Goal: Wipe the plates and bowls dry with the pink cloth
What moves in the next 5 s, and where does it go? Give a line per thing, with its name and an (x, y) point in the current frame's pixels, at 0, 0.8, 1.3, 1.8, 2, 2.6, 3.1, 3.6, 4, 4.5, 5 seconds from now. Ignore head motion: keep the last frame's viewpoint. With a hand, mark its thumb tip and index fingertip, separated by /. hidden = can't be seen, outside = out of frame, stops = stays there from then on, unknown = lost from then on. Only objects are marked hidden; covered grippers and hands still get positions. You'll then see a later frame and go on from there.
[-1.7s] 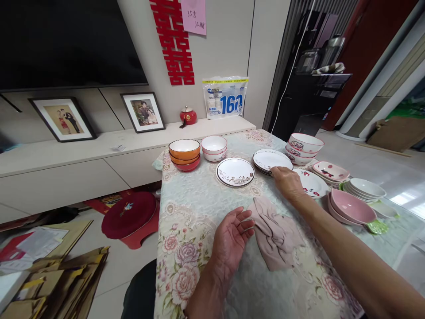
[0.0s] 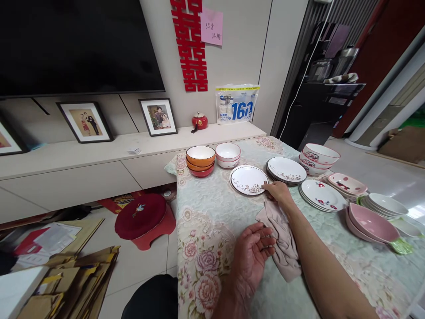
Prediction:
white floral plate with dark rim: (250, 179) (251, 180) (257, 182) (266, 192) (264, 219) (258, 251) (261, 258) (268, 267) stops
pink cloth: (282, 241) (282, 241) (282, 241) (282, 241) (282, 241) (290, 257) (291, 230) (256, 224) (253, 227) (251, 240) (247, 240)
left hand: (263, 234)/(262, 225) (264, 237)/(262, 229) (266, 238)/(265, 229) (248, 241)/(249, 231) (233, 241)/(241, 234) (250, 262)/(232, 225) (251, 264)/(236, 227) (257, 271)/(244, 227) (256, 272)/(243, 227) (258, 275)/(246, 229) (259, 276)/(249, 230)
right hand: (263, 186)/(266, 191) (261, 183)/(266, 192) (264, 186)/(266, 191) (272, 192)/(275, 192) (270, 207)/(274, 206) (275, 229)/(272, 224) (298, 222)/(296, 222) (262, 221)/(257, 218) (255, 224)/(250, 220) (256, 235)/(246, 230) (249, 241)/(241, 233)

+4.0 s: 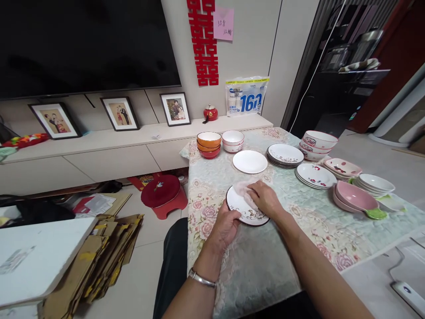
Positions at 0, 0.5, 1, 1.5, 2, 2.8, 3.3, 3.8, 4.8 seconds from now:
white floral plate with dark rim: (248, 205) (247, 203) (247, 204) (250, 204) (253, 207) (254, 210) (254, 205) (255, 206) (258, 212)
pink cloth: (246, 193) (244, 202) (240, 201) (253, 194) (234, 203) (239, 197) (257, 191) (238, 204) (251, 196)
left hand: (243, 217)/(238, 190) (244, 218)/(240, 192) (244, 219)/(242, 192) (244, 214)/(240, 196) (244, 220)/(244, 196) (245, 222)/(245, 197) (245, 215)/(242, 196) (247, 217)/(243, 196) (246, 217)/(246, 197)
right hand: (249, 191)/(246, 190) (248, 199)/(241, 196) (242, 202)/(237, 197) (257, 191)/(257, 190) (238, 201)/(235, 200) (241, 197)/(239, 193) (260, 188)/(259, 185) (240, 199)/(236, 197) (253, 188)/(252, 186)

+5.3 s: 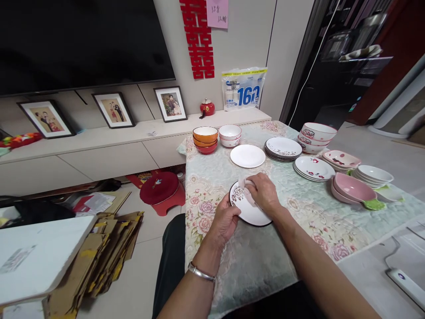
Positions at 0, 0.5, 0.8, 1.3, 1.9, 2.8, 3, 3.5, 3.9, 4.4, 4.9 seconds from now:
white floral plate with dark rim: (252, 203) (254, 204) (255, 206) (254, 205) (254, 205) (256, 204) (255, 203) (257, 207) (254, 205) (257, 210) (257, 210)
pink cloth: (247, 191) (251, 187) (239, 201) (252, 188) (239, 195) (254, 187) (253, 185) (237, 198) (253, 187) (241, 196) (249, 190)
right hand: (248, 185)/(245, 183) (254, 182)/(253, 180) (240, 191)/(236, 189) (254, 183)/(255, 182) (242, 188)/(237, 184) (256, 180)/(253, 178) (257, 180)/(255, 178) (237, 191)/(231, 188) (255, 180)/(256, 182) (241, 187)/(237, 183) (250, 181)/(250, 182)

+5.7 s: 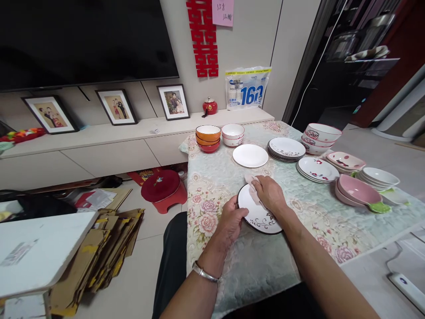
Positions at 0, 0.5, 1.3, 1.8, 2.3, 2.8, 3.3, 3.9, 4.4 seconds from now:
pink cloth: (254, 189) (250, 190) (249, 193) (244, 199) (255, 190) (253, 192) stops
right hand: (255, 182)/(254, 182) (252, 184)/(250, 183) (249, 184)/(247, 183) (244, 190)/(241, 187) (256, 182)/(256, 179) (253, 184)/(252, 179) stops

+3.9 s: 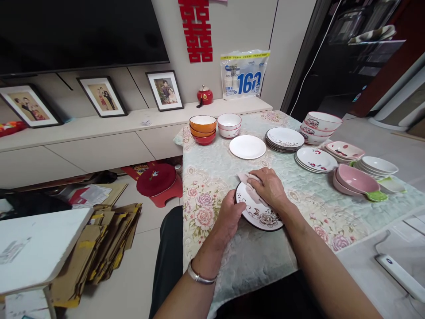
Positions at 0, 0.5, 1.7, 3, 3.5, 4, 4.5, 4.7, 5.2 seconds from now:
white floral plate with dark rim: (260, 206) (260, 206) (260, 205) (259, 201) (244, 186) (245, 181) stops
pink cloth: (250, 186) (251, 186) (250, 188) (238, 190) (230, 185) (233, 185) (233, 182) (251, 182) (251, 183)
left hand: (249, 206)/(247, 191) (249, 206)/(247, 190) (248, 206)/(247, 191) (246, 206)/(244, 189) (238, 198)/(226, 176) (223, 172)/(232, 171) (225, 172)/(232, 171) stops
right hand: (251, 179)/(249, 174) (250, 179)/(249, 174) (251, 180)/(249, 175) (238, 190)/(235, 185) (228, 178)/(226, 175) (231, 179)/(229, 177) (232, 179)/(229, 178) (242, 175)/(240, 174) (243, 176)/(240, 175)

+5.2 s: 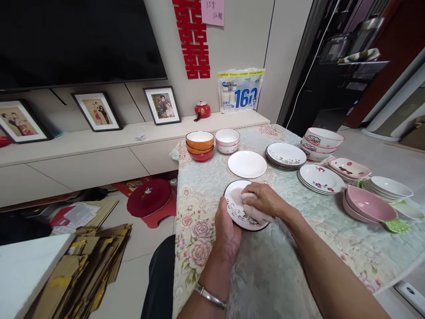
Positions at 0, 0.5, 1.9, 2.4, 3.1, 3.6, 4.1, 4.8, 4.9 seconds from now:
white floral plate with dark rim: (247, 206) (246, 204) (244, 203) (238, 195) (229, 194) (249, 206) (231, 197) (237, 202) (237, 202)
pink cloth: (254, 207) (253, 207) (254, 190) (254, 190) (248, 194) (258, 192) (254, 194) (243, 189) (240, 187)
left hand: (226, 196)/(234, 192) (226, 195)/(233, 191) (233, 197)/(232, 192) (233, 198)/(230, 189) (220, 194)/(221, 188) (239, 197)/(238, 192) (219, 195)/(216, 190) (224, 193)/(224, 190) (224, 193)/(224, 190)
right hand: (244, 199)/(241, 198) (246, 200)/(242, 199) (250, 185)/(248, 180) (249, 185)/(250, 182) (243, 191)/(241, 185) (253, 187)/(250, 179) (253, 192)/(249, 189) (243, 191)/(241, 179) (244, 189)/(242, 179)

